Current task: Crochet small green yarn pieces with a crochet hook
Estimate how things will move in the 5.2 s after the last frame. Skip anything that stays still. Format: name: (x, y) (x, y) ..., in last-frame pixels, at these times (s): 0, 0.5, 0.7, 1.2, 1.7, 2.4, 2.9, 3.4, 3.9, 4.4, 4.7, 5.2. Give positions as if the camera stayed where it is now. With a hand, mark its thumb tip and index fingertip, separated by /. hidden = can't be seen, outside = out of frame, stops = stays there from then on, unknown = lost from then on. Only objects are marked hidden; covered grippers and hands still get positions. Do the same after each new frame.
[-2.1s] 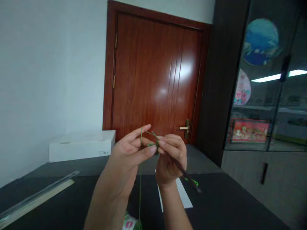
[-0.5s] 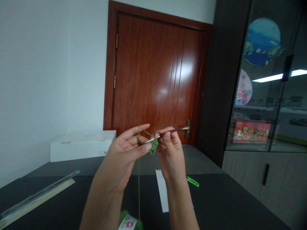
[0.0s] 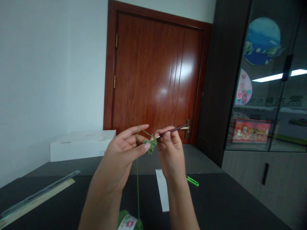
dark-handled crochet hook: (167, 132) (174, 131) (177, 131) (176, 147) (165, 161) (166, 133) (173, 155) (176, 135) (166, 132) (179, 160) (178, 139) (169, 133)
small green crocheted piece: (152, 146) (151, 147) (151, 147) (148, 146) (148, 140) (151, 145) (150, 140) (151, 150) (146, 143) (148, 143) (151, 147) (149, 147)
left hand: (154, 144)/(148, 126) (153, 145)/(149, 129) (153, 145)/(149, 129) (152, 144)/(147, 130) (154, 141)/(144, 124) (155, 144)/(148, 124) (155, 141)/(144, 119) (151, 150)/(153, 123) (154, 142)/(145, 120) (156, 143)/(144, 119) (155, 145)/(151, 123) (155, 145)/(151, 124)
right hand: (166, 131)/(162, 134) (171, 131)/(166, 135) (172, 132)/(168, 135) (159, 146)/(154, 148) (152, 146)/(153, 149) (166, 130)/(162, 136) (155, 141)/(157, 143) (176, 135)/(172, 138) (163, 132)/(160, 138) (158, 143)/(158, 146) (171, 138)/(167, 140) (171, 130)/(166, 137)

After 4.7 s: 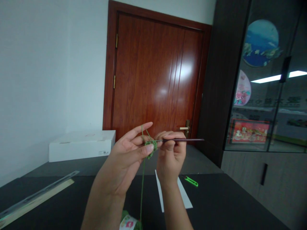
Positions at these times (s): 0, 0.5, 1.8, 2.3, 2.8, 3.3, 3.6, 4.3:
dark-handled crochet hook: (178, 140) (170, 134) (165, 135) (164, 135) (166, 135) (177, 140) (170, 134) (177, 136)
small green crocheted piece: (152, 148) (150, 147) (148, 145) (150, 141) (151, 142) (155, 149) (153, 151) (152, 152)
left hand: (156, 146)/(152, 124) (156, 146)/(152, 125) (154, 146)/(150, 125) (156, 144)/(143, 120) (154, 143)/(143, 123) (157, 147)/(153, 127) (153, 150)/(152, 125) (153, 150)/(155, 126)
right hand: (172, 139)/(167, 141) (171, 131)/(166, 138) (163, 131)/(161, 140) (158, 134)/(158, 136) (161, 133)/(160, 134) (167, 140)/(165, 141) (170, 130)/(168, 138) (178, 132)/(173, 140)

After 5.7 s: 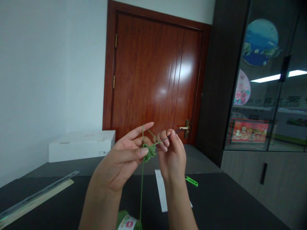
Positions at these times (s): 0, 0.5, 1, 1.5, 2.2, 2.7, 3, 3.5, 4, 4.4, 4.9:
dark-handled crochet hook: (167, 137) (165, 134) (176, 133) (176, 136) (174, 149) (174, 147) (164, 158) (161, 162) (165, 153) (177, 136) (163, 134)
small green crocheted piece: (150, 151) (149, 145) (149, 146) (147, 146) (144, 141) (145, 138) (146, 138) (143, 138) (141, 138) (145, 142) (146, 145)
left hand: (150, 150)/(152, 125) (151, 145)/(146, 126) (150, 145)/(146, 129) (149, 144)/(145, 129) (150, 143)/(143, 125) (150, 142)/(141, 123) (150, 142)/(137, 119) (149, 141)/(121, 108) (148, 139)/(121, 111) (151, 143)/(131, 112) (151, 146)/(142, 120)
right hand: (172, 129)/(170, 140) (162, 132)/(160, 135) (167, 134)/(166, 137) (163, 137)/(160, 140) (157, 145)/(155, 145) (161, 144)/(158, 144) (149, 146)/(151, 148) (146, 143)/(143, 143) (149, 144)/(147, 143) (164, 136)/(159, 139) (157, 134)/(157, 137)

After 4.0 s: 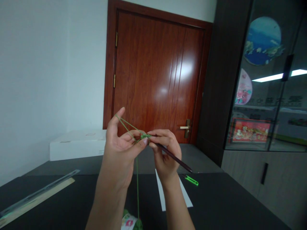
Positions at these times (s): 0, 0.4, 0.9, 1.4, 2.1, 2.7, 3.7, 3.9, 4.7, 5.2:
dark-handled crochet hook: (168, 152) (180, 135) (165, 133) (168, 135) (168, 134) (170, 133) (165, 134) (162, 134) (165, 133) (166, 134)
small green crocheted piece: (144, 137) (147, 141) (148, 144) (145, 138) (143, 137) (144, 140) (153, 146) (151, 147) (150, 144) (150, 143)
left hand: (150, 138)/(123, 109) (153, 142)/(133, 111) (154, 145)/(145, 119) (155, 142)/(137, 116) (155, 142)/(135, 115) (153, 148)/(140, 116) (153, 141)/(145, 121) (153, 141)/(139, 118) (154, 141)/(135, 114) (155, 144)/(137, 116)
right hand: (152, 143)/(150, 142) (166, 135)/(162, 138) (160, 133)/(159, 136) (158, 135)/(158, 136) (161, 134)/(159, 137) (169, 131)/(164, 137) (162, 130)/(161, 137) (159, 131)/(159, 138) (160, 130)/(159, 136) (160, 132)/(159, 134)

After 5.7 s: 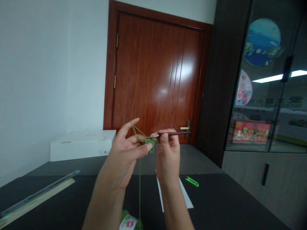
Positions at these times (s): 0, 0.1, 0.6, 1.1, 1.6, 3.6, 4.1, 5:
dark-handled crochet hook: (166, 134) (167, 134) (167, 133) (169, 134) (170, 134) (173, 202) outside outside
small green crocheted piece: (151, 145) (151, 145) (150, 144) (151, 144) (151, 145) (155, 208) (153, 228) outside
bright green thread snips: (192, 181) (192, 181) (192, 181) (192, 181) (192, 181) (188, 186) (164, 202) (166, 210)
left hand: (154, 144)/(140, 120) (154, 144)/(140, 120) (154, 143)/(137, 119) (154, 144)/(135, 119) (155, 145)/(138, 118) (157, 203)/(150, 178) (157, 223)/(156, 180) outside/(161, 181)
right hand: (164, 132)/(161, 134) (164, 132)/(162, 134) (163, 131)/(162, 134) (163, 132)/(161, 135) (163, 134)/(161, 136) (182, 187)/(185, 182) (166, 189)/(159, 203) (163, 195)/(159, 210)

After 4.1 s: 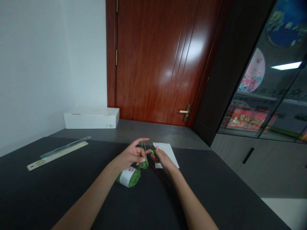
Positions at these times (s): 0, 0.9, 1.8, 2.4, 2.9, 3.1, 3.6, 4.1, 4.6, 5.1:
dark-handled crochet hook: (161, 176) (150, 199) (149, 201) (155, 162) (152, 149) (163, 144) (154, 150) stops
small green crocheted piece: (144, 164) (142, 171) (143, 174) (144, 156) (144, 154) (144, 155) (145, 153) (147, 152) (145, 151) (144, 150)
bright green thread snips: (153, 152) (153, 155) (156, 149) (153, 155) (151, 160) stops
left hand: (147, 161)/(149, 140) (144, 170)/(152, 141) (146, 171)/(154, 142) (146, 152)/(146, 141) (146, 152)/(146, 143) (145, 153)/(146, 144) (146, 150)/(146, 143) (133, 150)/(138, 141) (141, 145)/(142, 146) (145, 150)/(144, 144)
right hand: (156, 146)/(150, 156) (153, 149)/(150, 158) (156, 145)/(152, 154) (153, 150)/(149, 156) (152, 149)/(151, 151) (163, 142)/(160, 144) (148, 151)/(147, 151) (149, 150)/(152, 154) (149, 149)/(151, 153) (150, 148)/(152, 153)

